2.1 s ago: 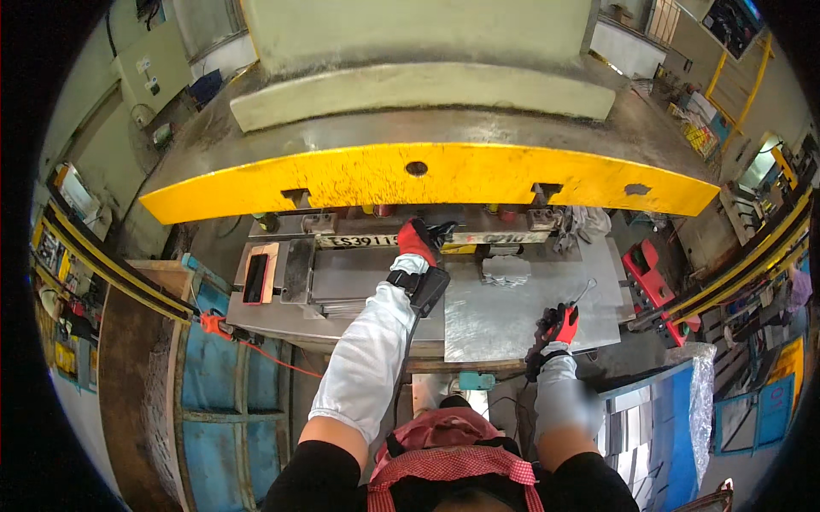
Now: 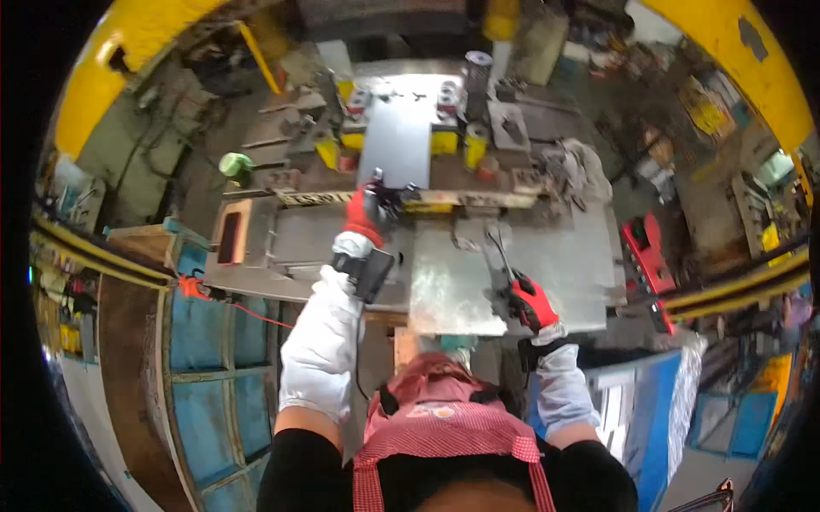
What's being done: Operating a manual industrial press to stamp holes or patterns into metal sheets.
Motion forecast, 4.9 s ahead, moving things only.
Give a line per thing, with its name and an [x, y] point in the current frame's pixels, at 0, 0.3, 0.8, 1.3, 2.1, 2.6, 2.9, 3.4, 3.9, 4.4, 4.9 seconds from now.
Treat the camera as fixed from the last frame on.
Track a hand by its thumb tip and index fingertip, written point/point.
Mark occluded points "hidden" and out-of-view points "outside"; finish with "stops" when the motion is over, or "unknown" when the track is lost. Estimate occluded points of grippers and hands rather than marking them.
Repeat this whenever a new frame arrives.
metal magnetic pickup tool: [504, 260] [538, 261] [554, 270] [561, 275] [562, 278] [562, 277] [562, 277] [564, 276] [557, 277] [450, 119] [525, 210]
rectangular metal sheet: [397, 143] [410, 123] [405, 114] [412, 115] stops
left hand: [378, 174]/[390, 169] [389, 148]/[404, 152] [379, 138]/[394, 136] [331, 305]/[322, 281] [326, 307]/[320, 287] [324, 306]/[322, 287] [324, 305]/[322, 286] [325, 307]/[321, 287] [328, 306]/[321, 286] [356, 294]/[345, 277] [397, 165]/[414, 162]
right hand: [514, 288]/[513, 282] [529, 289]/[531, 275] [539, 291]/[538, 296] [548, 288]/[542, 293] [550, 287]/[544, 293] [553, 287]/[541, 292] [548, 288]/[545, 292] [550, 287]/[548, 291] [546, 292]/[547, 290] [464, 157]/[461, 146] [521, 260]/[521, 228]

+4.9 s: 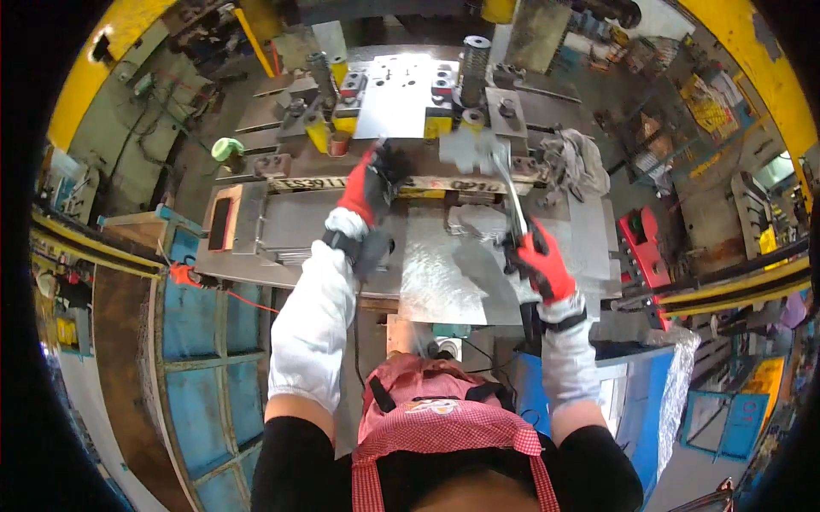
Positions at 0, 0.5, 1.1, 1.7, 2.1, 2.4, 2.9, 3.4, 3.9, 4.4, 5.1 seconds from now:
metal magnetic pickup tool: [511, 195] [513, 237] [393, 292] [412, 118] [428, 106] [542, 240] [556, 272] stops
rectangular metal sheet: [393, 102] [306, 140] [348, 296] [378, 123] [383, 119] [390, 115] stops
small stamped metal plate: [471, 151] [470, 221] stops
left hand: [375, 149]/[393, 145] [292, 194]/[290, 185] [302, 251]/[312, 227] [359, 171]/[384, 160] [384, 170]/[397, 157] [377, 159]/[394, 153] [376, 157]/[395, 155] [378, 153]/[399, 154] [376, 154]/[395, 152] [400, 167]/[407, 161] [376, 151]/[389, 149]
right hand: [508, 248]/[507, 214] [513, 278]/[514, 254] [442, 337]/[416, 289] [425, 139]/[417, 135] [429, 140]/[435, 123] [520, 265]/[537, 246] [539, 279]/[537, 280] stops

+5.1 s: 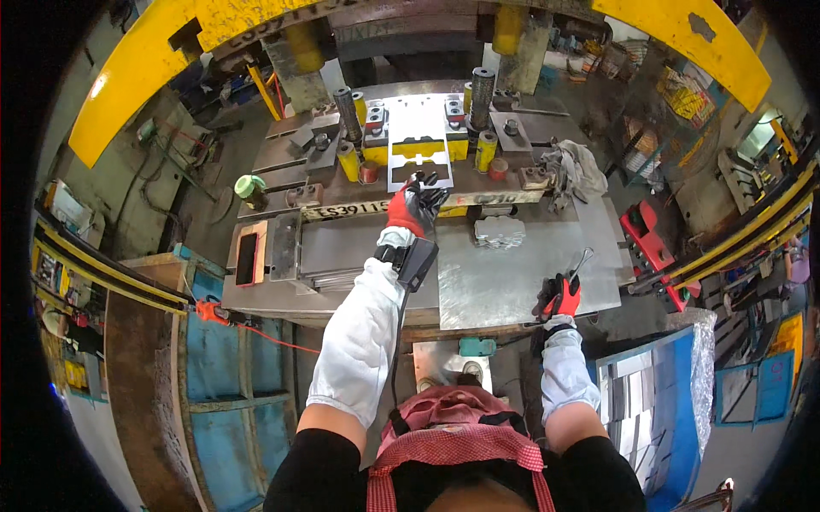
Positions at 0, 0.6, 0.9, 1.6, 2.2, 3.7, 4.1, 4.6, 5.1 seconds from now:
metal magnetic pickup tool: [578, 266] [457, 144] [481, 203] [516, 246] [531, 249] [430, 221] [431, 236] [475, 216] [467, 197]
rectangular metal sheet: [418, 143] [431, 184] [393, 236] [142, 432] hidden hidden hidden hidden hidden
rectangular metal sheet: [341, 246] [341, 246] [341, 246] [341, 246] [341, 246] [341, 246] [353, 250] [426, 152] [421, 144]
small stamped metal plate: hidden [427, 133] [445, 156] [488, 212] [497, 229] stops
left hand: [410, 176]/[421, 174] [426, 228]/[434, 216] [384, 285]/[384, 272] [179, 407]/[181, 396] [333, 389]/[330, 382] [360, 385]/[361, 379] [371, 262]/[384, 268] [404, 177]/[403, 175] [401, 183]/[412, 180]
right hand: [562, 277]/[564, 275] [467, 177]/[460, 162] [489, 209]/[482, 193] [523, 273]/[516, 255] [535, 272]/[531, 259] [452, 241]/[445, 230] [464, 266]/[452, 241] [494, 259]/[485, 235] [488, 227]/[484, 221]

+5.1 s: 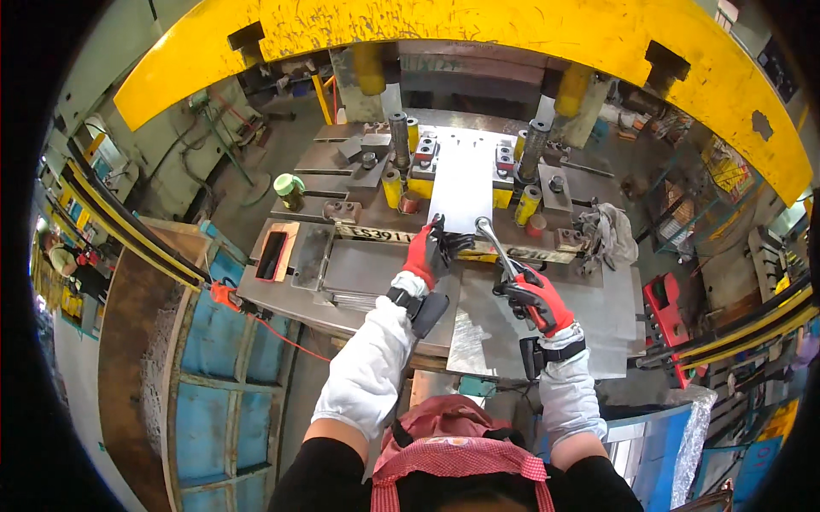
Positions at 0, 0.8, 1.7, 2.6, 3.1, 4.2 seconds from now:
metal magnetic pickup tool: [498, 250] [590, 324] [592, 325] [590, 324] [590, 321] [502, 169]
right hand: [513, 284]/[510, 276] [572, 334]/[571, 335] [576, 332]/[576, 333] [573, 332]/[574, 333] [573, 331]/[572, 333] [486, 179]/[481, 185]

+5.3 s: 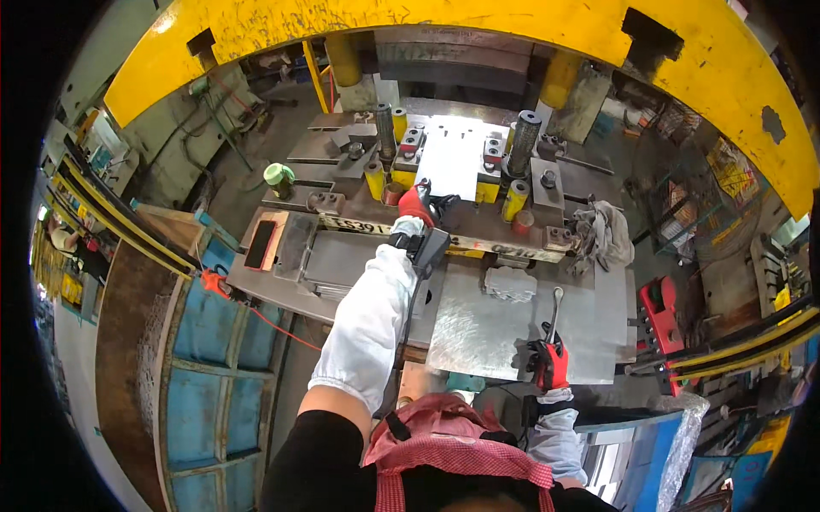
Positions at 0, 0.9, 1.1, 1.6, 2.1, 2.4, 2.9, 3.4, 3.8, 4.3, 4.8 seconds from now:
metal magnetic pickup tool: [555, 316] [583, 335] [583, 335] [584, 336] [584, 335] [584, 334] [585, 334] [588, 337] [537, 220] [547, 195] [561, 314]
rectangular metal sheet: [450, 159] [490, 167] stops
small stamped metal plate: hidden hidden hidden hidden hidden hidden hidden hidden hidden [519, 159] [540, 288]
left hand: [428, 185]/[428, 185] [384, 320]/[382, 296] [382, 323]/[384, 297] [382, 320]/[383, 299] [383, 321]/[385, 298] [382, 319]/[383, 298] [381, 320]/[383, 296] [382, 318]/[386, 298] [380, 320]/[380, 297] [455, 238]/[464, 240] [468, 201]/[469, 197]
right hand: [541, 345]/[546, 327] [567, 350]/[570, 343] [569, 348]/[568, 347] [568, 346]/[568, 348] [567, 347]/[569, 346] [566, 347]/[569, 342] [567, 347]/[572, 341] [567, 350]/[575, 343] [534, 258]/[541, 241] [545, 236]/[544, 227] [554, 342]/[557, 327]

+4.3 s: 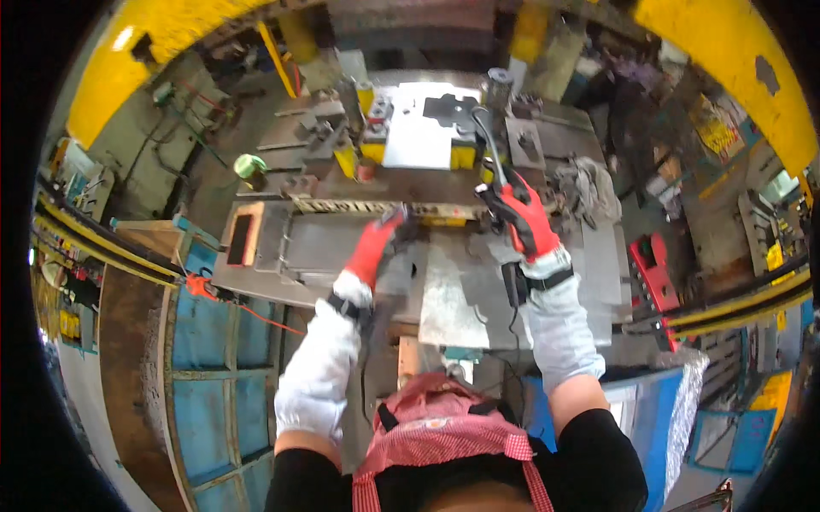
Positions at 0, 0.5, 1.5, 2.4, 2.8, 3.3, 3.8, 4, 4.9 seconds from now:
metal magnetic pickup tool: [491, 147] [529, 269] [465, 266] [467, 143] [567, 281] [572, 292] [571, 291] [572, 289] [560, 281]
rectangular metal sheet: [420, 131] [416, 132] [416, 271] [424, 146] [424, 141] [421, 141] [420, 142] [421, 142] [398, 145]
small stamped metal plate: [451, 111] [494, 247] stops
left hand: [394, 215]/[406, 214] [401, 169]/[402, 164] [379, 196]/[401, 190] [402, 182]/[423, 175] [407, 181]/[424, 175] [410, 178]/[420, 175] [410, 181]/[421, 175] [411, 180]/[422, 175] [414, 188]/[426, 177]
right hand: [497, 194]/[493, 183] [527, 300]/[527, 283] [481, 319]/[470, 278] [464, 164]/[461, 162] [543, 297]/[559, 285] [553, 302]/[554, 298] [550, 301]/[557, 293] [555, 300]/[552, 300] [548, 299]/[556, 292]

